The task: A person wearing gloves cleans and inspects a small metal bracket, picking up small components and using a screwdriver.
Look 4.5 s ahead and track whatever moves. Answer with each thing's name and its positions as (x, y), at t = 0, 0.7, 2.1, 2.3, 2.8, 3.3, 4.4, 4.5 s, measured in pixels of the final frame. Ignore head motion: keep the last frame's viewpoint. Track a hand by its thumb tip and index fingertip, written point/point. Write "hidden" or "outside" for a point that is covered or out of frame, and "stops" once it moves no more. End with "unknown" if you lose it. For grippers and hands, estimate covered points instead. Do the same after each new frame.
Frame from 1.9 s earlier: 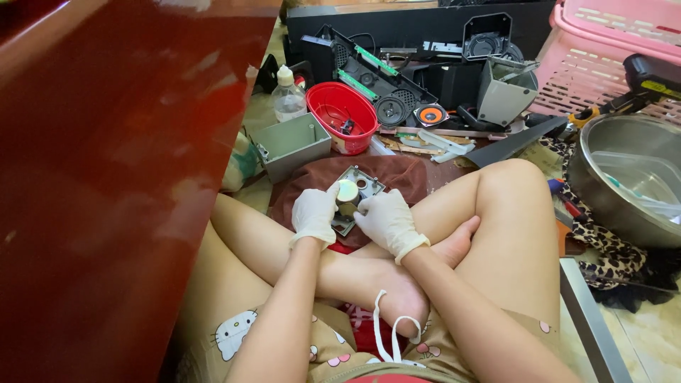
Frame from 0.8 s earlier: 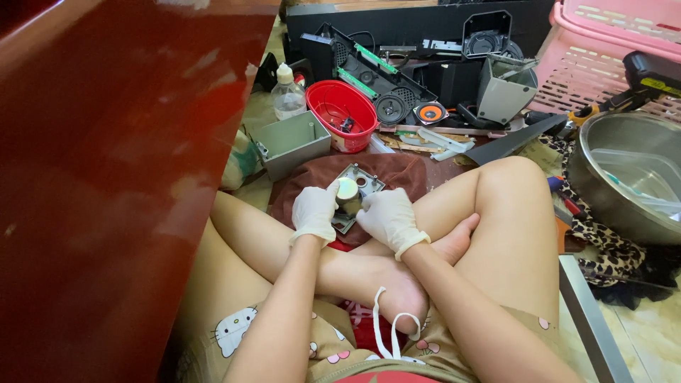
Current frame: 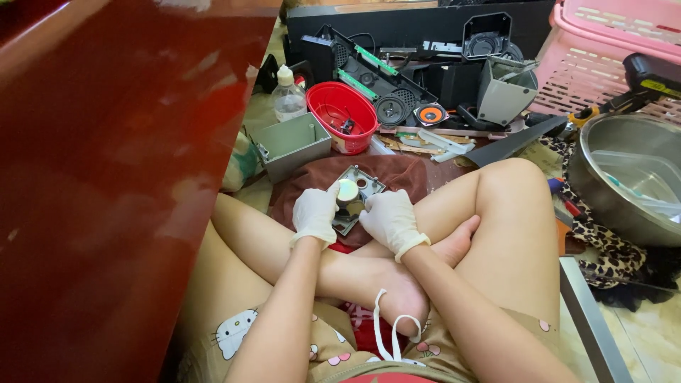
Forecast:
small piece of sandpaper: (359, 207) (353, 211) hidden (371, 179) (359, 179) (363, 184) (359, 195) (358, 196)
left hand: (336, 184)/(336, 210) (339, 184)/(336, 211) (352, 182)/(343, 201) (333, 174)/(337, 161) (337, 211)/(344, 182) (343, 212)/(343, 181) stops
right hand: (361, 215)/(368, 213) (358, 215)/(360, 211) (342, 198)/(345, 182) (375, 182)/(374, 176) (360, 186)/(360, 164) (359, 189)/(361, 179) (361, 197)/(356, 190) (362, 199)/(358, 194)

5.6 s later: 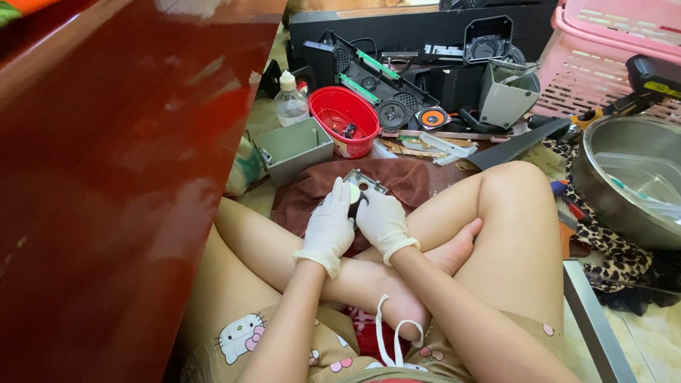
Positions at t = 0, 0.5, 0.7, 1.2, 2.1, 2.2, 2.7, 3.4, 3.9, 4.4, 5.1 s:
gray panel with mounted speaker driver: (354, 200) (353, 201) (353, 200) (354, 201) (344, 195) (345, 196) (346, 196) (347, 193) (346, 176) stops
small piece of sandpaper: (363, 198) (363, 196) (362, 197) (364, 196) (357, 163) (351, 166) (344, 179) (350, 171) (360, 176) (371, 172) (348, 171)
left hand: (349, 220)/(345, 186) (349, 220)/(343, 184) (350, 219)/(344, 183) (349, 218)/(345, 183) (325, 194)/(315, 201) (331, 191)/(320, 201) (325, 180)/(313, 200) (329, 168)/(321, 190) (366, 182)/(324, 171) (369, 187)/(329, 167) (366, 191)/(333, 169)
right hand: (363, 201)/(362, 197) (362, 197)/(361, 192) (362, 198)/(360, 193) (362, 197)/(361, 192) (362, 183)/(360, 166) (354, 182)/(349, 165) (355, 195)/(349, 178) (361, 187)/(356, 170) (370, 192)/(365, 175) (375, 184)/(370, 166) (365, 180)/(351, 167)

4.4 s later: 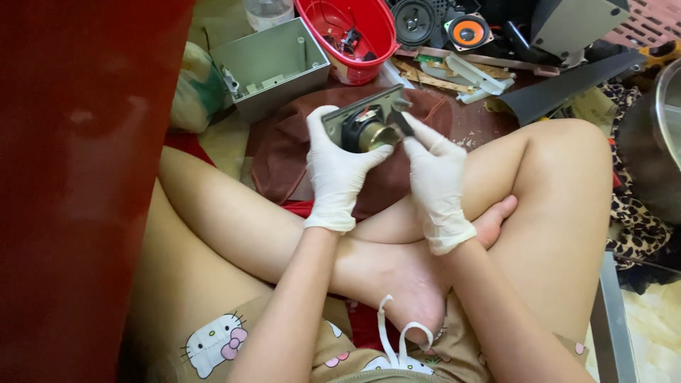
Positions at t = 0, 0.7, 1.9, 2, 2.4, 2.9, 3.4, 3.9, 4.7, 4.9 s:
small piece of sandpaper: (401, 122) (366, 117) (366, 134) (375, 130) (367, 139) (376, 138) (373, 147) (372, 145) (377, 138) (382, 140)
left hand: (395, 145)/(336, 105) (390, 150)/(343, 109) (393, 152)/(348, 113) stops
right hand: (404, 142)/(401, 113) (389, 133)/(371, 111) (382, 134)/(358, 130) (381, 134)/(358, 133) (387, 137)/(368, 140) (398, 142)/(377, 139) (394, 147)/(375, 147) (399, 148)/(375, 146) (405, 139)/(379, 138) (407, 137)/(381, 142)

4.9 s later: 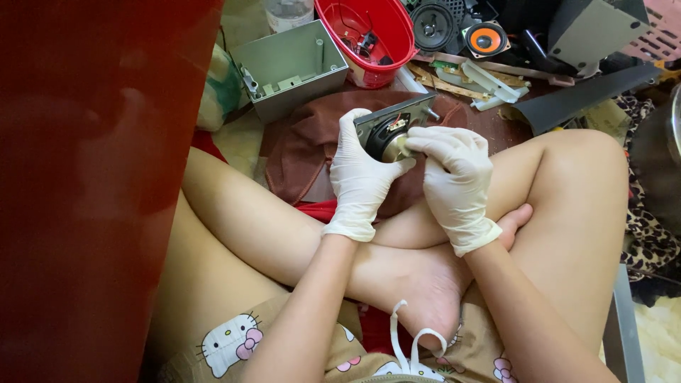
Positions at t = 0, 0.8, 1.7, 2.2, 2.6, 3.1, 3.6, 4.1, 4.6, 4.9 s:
small piece of sandpaper: (405, 143) (395, 151) (392, 154) (395, 144) (428, 132) (415, 133) (404, 129) stops
left hand: (416, 161)/(372, 113) (418, 160)/(373, 115) (416, 164)/(373, 116) (417, 163)/(373, 116) (415, 150)/(363, 112) (416, 148)/(361, 112) (418, 150)/(362, 112) (417, 148)/(361, 111) (418, 150)/(362, 112) (407, 142)/(354, 119)
right hand: (431, 140)/(405, 144) (419, 138)/(393, 148) (422, 145)/(394, 154) (420, 135)/(394, 142) (458, 151)/(435, 125) (440, 143)/(419, 128) (428, 140)/(405, 122) (437, 142)/(414, 127) (432, 144)/(410, 124) (412, 141)/(403, 120)

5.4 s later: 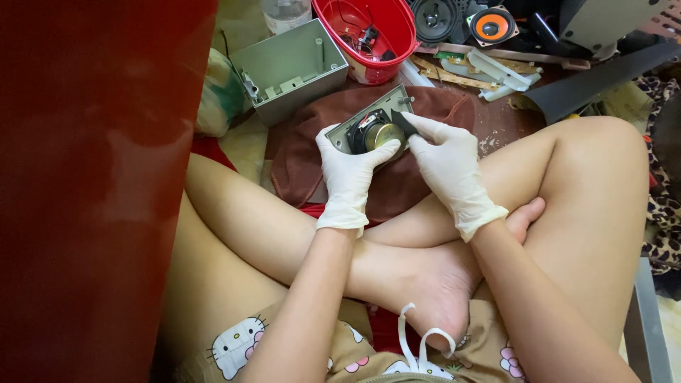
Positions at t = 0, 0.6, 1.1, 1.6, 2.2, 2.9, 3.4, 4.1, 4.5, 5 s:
gray panel with mounted speaker driver: (372, 128) (372, 129) (369, 132) (370, 133) (371, 132) (367, 139) (367, 147) (369, 146) (370, 145) (366, 151)
small piece of sandpaper: (403, 123) (411, 134) (406, 132) (404, 135) (405, 135) (399, 130) (393, 138) (380, 154) (373, 156) (369, 126)
left hand: (403, 139)/(349, 121) (401, 137)/(347, 123) (395, 136)/(343, 127) (397, 137)/(343, 126) (398, 138)/(344, 126) (389, 129)/(336, 134) (384, 120)/(353, 141) (387, 117)/(353, 138) (386, 118)/(352, 138) (369, 115)/(348, 141)
right hand: (408, 137)/(401, 115) (407, 142)/(402, 125) (407, 145)/(404, 130) (401, 144)/(396, 130) (408, 145)/(403, 128) (401, 144)/(397, 125) (397, 149)/(397, 136) (384, 167)/(385, 159) (380, 170)/(380, 160) (387, 126)/(369, 121)

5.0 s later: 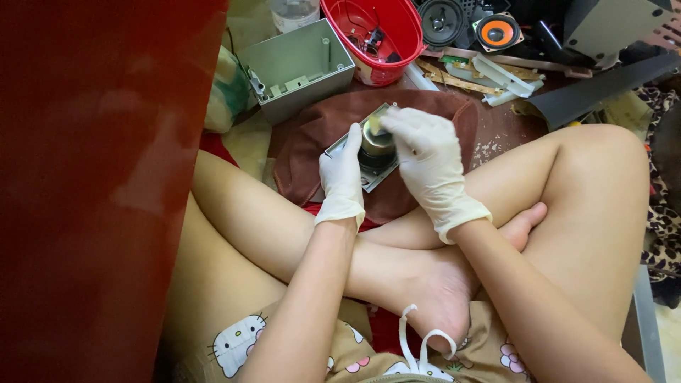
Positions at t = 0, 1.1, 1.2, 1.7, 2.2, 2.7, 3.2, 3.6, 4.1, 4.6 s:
small piece of sandpaper: (376, 124) (359, 134) (370, 135) (362, 127) (368, 141) (361, 128) (369, 144) (379, 137) (374, 131) (368, 130)
left hand: (375, 114)/(352, 139) (370, 127)/(353, 142) (369, 123)/(349, 142) (371, 123)/(348, 143) (369, 126)/(348, 143) (369, 125)/(349, 144) (371, 125)/(352, 143) (370, 126)/(351, 144) (373, 122)/(350, 144) (331, 117)/(348, 144)
right hand: (393, 125)/(375, 119) (364, 154)/(357, 134) (378, 149)/(371, 135) (363, 150)/(361, 133) (375, 149)/(368, 139) (361, 155)/(361, 129) (373, 149)/(367, 142) (386, 137)/(380, 131) (374, 136)/(375, 127) (361, 151)/(363, 136)

